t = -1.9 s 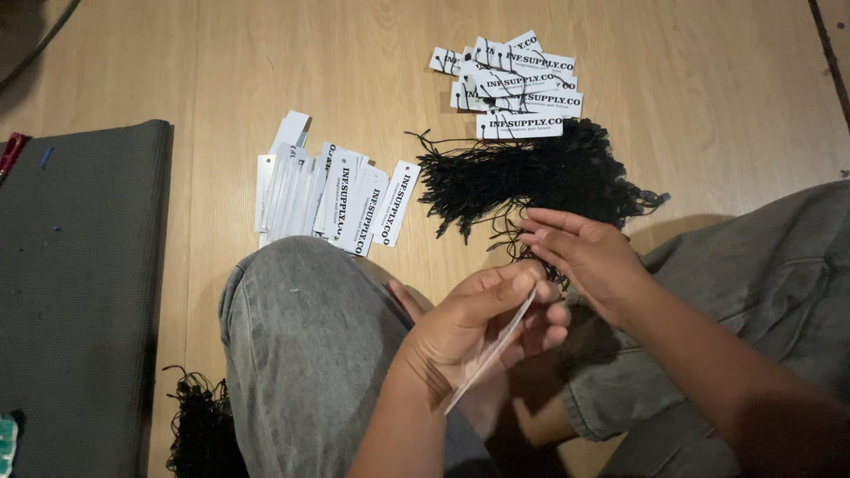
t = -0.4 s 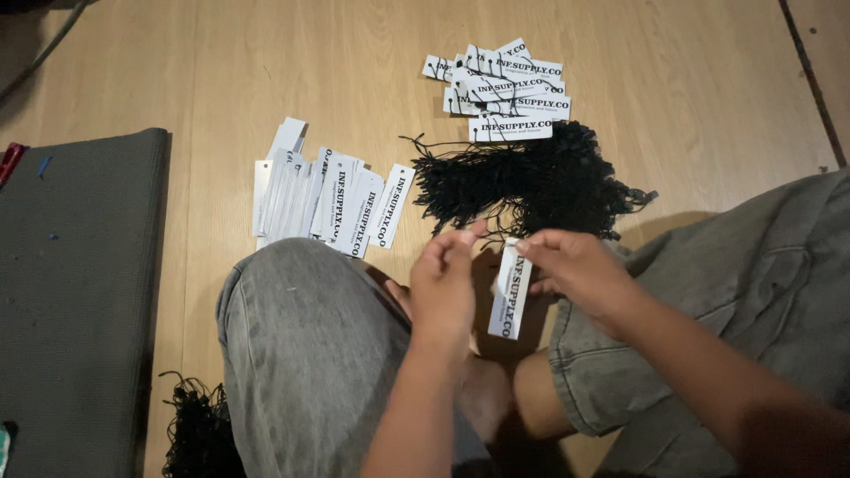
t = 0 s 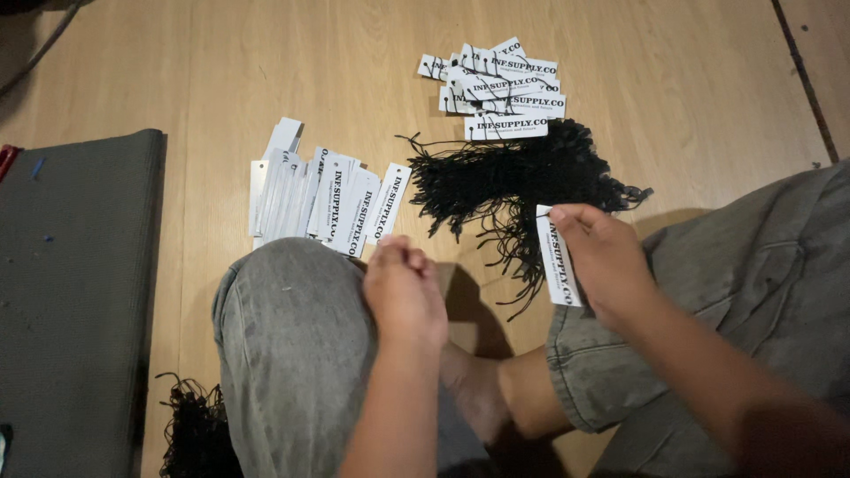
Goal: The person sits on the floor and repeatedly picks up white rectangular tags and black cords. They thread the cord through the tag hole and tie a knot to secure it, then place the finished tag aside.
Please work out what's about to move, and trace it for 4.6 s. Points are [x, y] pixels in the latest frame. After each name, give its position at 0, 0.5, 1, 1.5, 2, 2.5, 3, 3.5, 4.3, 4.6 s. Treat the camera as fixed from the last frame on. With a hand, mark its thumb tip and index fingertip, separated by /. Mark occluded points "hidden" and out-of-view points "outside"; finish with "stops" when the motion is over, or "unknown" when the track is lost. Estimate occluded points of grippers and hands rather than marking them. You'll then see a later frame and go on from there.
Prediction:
white printed tag: [558, 256] [536, 291] [546, 295] [539, 304] [545, 298] [533, 277] [523, 274] [529, 284] [513, 289] [534, 305]
thin black cord: [542, 215] [504, 255] [514, 258] [514, 254] [505, 257] [496, 261] [489, 258] [490, 269] [507, 250] [519, 264]
left hand: [390, 242]/[401, 242] [500, 263]/[511, 254] [512, 253]/[515, 247] [513, 256]/[514, 247] [524, 260]/[524, 252] [495, 239]/[498, 234] [483, 233]/[482, 233] [496, 237]/[496, 233] [485, 249]/[486, 249] [507, 275]/[502, 270]
right hand: [554, 218]/[543, 220] [522, 246]/[521, 239] [518, 256]/[524, 251] [531, 239]/[509, 250] [536, 244]/[517, 243] [509, 262]/[505, 286] [509, 275]/[505, 296] [512, 246]/[492, 299] [520, 248]/[520, 278] [534, 235]/[525, 263]

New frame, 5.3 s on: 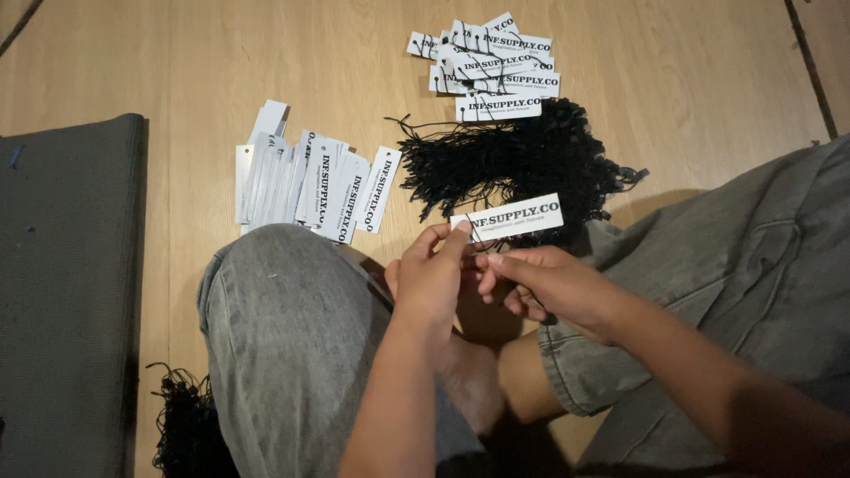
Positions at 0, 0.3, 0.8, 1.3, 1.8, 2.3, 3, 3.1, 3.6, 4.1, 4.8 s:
white printed tag: [507, 219] [506, 254] [505, 278] [496, 272] [488, 242] [487, 224] [480, 222] [480, 223] [485, 221] [487, 219] [488, 185]
thin black cord: [475, 235] [474, 241] [485, 249] [484, 250] [480, 241] [484, 229] [484, 226] [484, 227] [488, 225] [484, 225] [463, 193]
left hand: [464, 228]/[466, 235] [476, 230]/[472, 235] [495, 257]/[474, 252] [482, 244]/[469, 242] [465, 233]/[453, 240] [450, 221]/[446, 222] [446, 224]/[442, 227] [449, 226]/[441, 232] [454, 226]/[441, 231] [453, 221]/[442, 222] [441, 198]/[426, 203]
right hand: [492, 254]/[486, 288] [513, 240]/[499, 252] [505, 246]/[499, 248] [503, 259]/[510, 257] [501, 249]/[490, 257] [498, 247]/[495, 262] [499, 235]/[495, 238] [500, 232]/[497, 235] [506, 232]/[500, 222] [505, 229]/[505, 205] [513, 194]/[544, 143]

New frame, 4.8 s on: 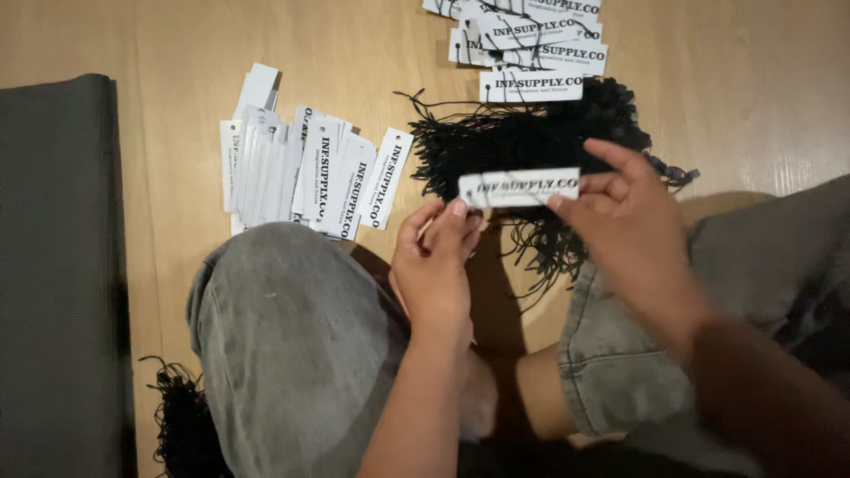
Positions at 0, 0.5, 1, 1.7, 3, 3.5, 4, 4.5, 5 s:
white printed tag: [519, 187] [531, 83] stops
thin black cord: [489, 194] [522, 80] stops
white printed tag: [386, 178] [386, 178] [386, 178] [394, 169] [504, 254] [499, 312] [517, 306] [545, 297] [551, 295]
thin black cord: hidden hidden hidden hidden [532, 262] [527, 258] [536, 255] [547, 247] [554, 244]
left hand: [465, 206]/[445, 204] [454, 202]/[457, 195] [388, 210]/[367, 172] [383, 194]/[378, 190] [489, 243]/[497, 253] [507, 273]/[517, 255] [527, 274]/[522, 254] [532, 264]/[523, 249] [542, 256]/[541, 247]
right hand: [551, 207]/[592, 143] [559, 100]/[599, 50] [543, 181]/[538, 160] [509, 285]/[516, 282] [547, 270]/[547, 230] [543, 270]/[542, 241] [543, 273]/[541, 248] [548, 256]/[551, 234] [548, 249]/[548, 233]

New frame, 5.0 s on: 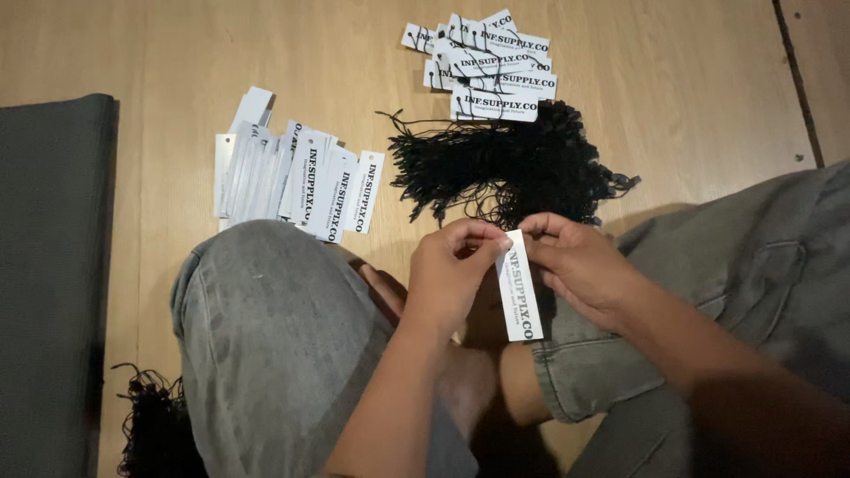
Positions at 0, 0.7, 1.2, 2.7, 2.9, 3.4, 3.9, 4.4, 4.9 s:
white printed tag: [518, 285] [507, 272] [505, 265] [414, 229] [480, 260] [508, 282] [552, 245] [526, 272] [526, 270]
thin black cord: [517, 235] [514, 228] [478, 214] hidden [435, 232] [487, 234] [537, 205] [496, 240] [498, 239]
left hand: [506, 242]/[505, 236] [495, 233]/[494, 227] [470, 228]/[476, 231] [400, 191]/[415, 186] [454, 224]/[456, 224] [459, 228]/[472, 232] [386, 236]/[386, 232] [498, 263]/[505, 259] [507, 269]/[517, 266]
right hand: [512, 241]/[513, 229] [525, 228]/[519, 212] [500, 255]/[502, 234] [562, 222]/[542, 201] [528, 237]/[516, 229] [516, 260]/[504, 269] [564, 223]/[539, 226] [525, 247]/[509, 241] [516, 252]/[517, 229]

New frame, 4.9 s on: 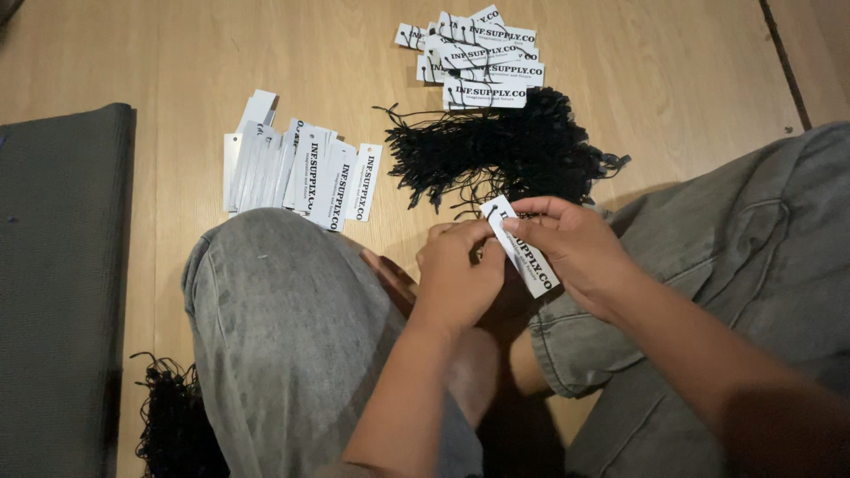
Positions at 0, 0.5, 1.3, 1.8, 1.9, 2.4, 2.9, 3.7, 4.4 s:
white printed tag: [519, 247] [520, 260] [496, 257] [486, 198] [491, 198] [497, 242] [483, 266] [490, 196] [514, 237]
thin black cord: [489, 215] [507, 219] [491, 224] [475, 220] [478, 222] [490, 204] [487, 231] [487, 207] [498, 226]
left hand: [497, 241]/[508, 240] [501, 222]/[508, 226] [480, 228]/[476, 216] [453, 206]/[448, 213] [448, 202]/[443, 210] [473, 199]/[465, 209] [491, 234]/[478, 226] [447, 205]/[452, 210] [499, 226]/[492, 221]
right hand: [507, 227]/[508, 207] [522, 210]/[492, 223] [522, 210]/[522, 190] [500, 240]/[495, 222] [500, 242]/[499, 224] [528, 210]/[526, 189] [533, 201]/[538, 185] [512, 221]/[513, 208] [521, 222]/[517, 207]

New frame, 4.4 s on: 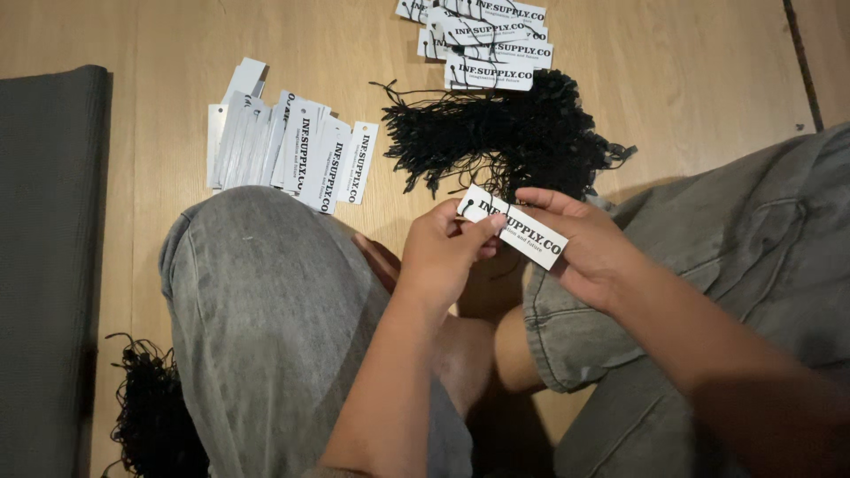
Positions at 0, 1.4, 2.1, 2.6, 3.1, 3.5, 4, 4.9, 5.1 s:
white printed tag: [513, 227] [496, 221] [490, 71] [504, 69] stops
thin black cord: [497, 215] [476, 206] [479, 63] [493, 62] stops
white printed tag: [299, 146] [299, 146] [299, 146] [299, 146] [299, 146] [302, 146] [452, 225] [517, 261] [523, 262]
thin black cord: hidden hidden hidden hidden hidden [474, 215] [496, 192] [496, 202] [499, 201]
left hand: [499, 216]/[491, 210] [487, 206]/[472, 222] [359, 153]/[340, 135] [332, 167]/[319, 139] [334, 151]/[329, 143] [310, 130]/[302, 124] [434, 176]/[442, 154] [497, 213]/[497, 207] [513, 211]/[512, 204]
right hand: [522, 212]/[518, 196] [501, 209]/[504, 175] [498, 47]/[510, 41] [471, 162]/[472, 146] [481, 226]/[483, 225] [478, 220]/[483, 217] [513, 191]/[504, 175] [507, 213]/[506, 190] [507, 220]/[499, 188]

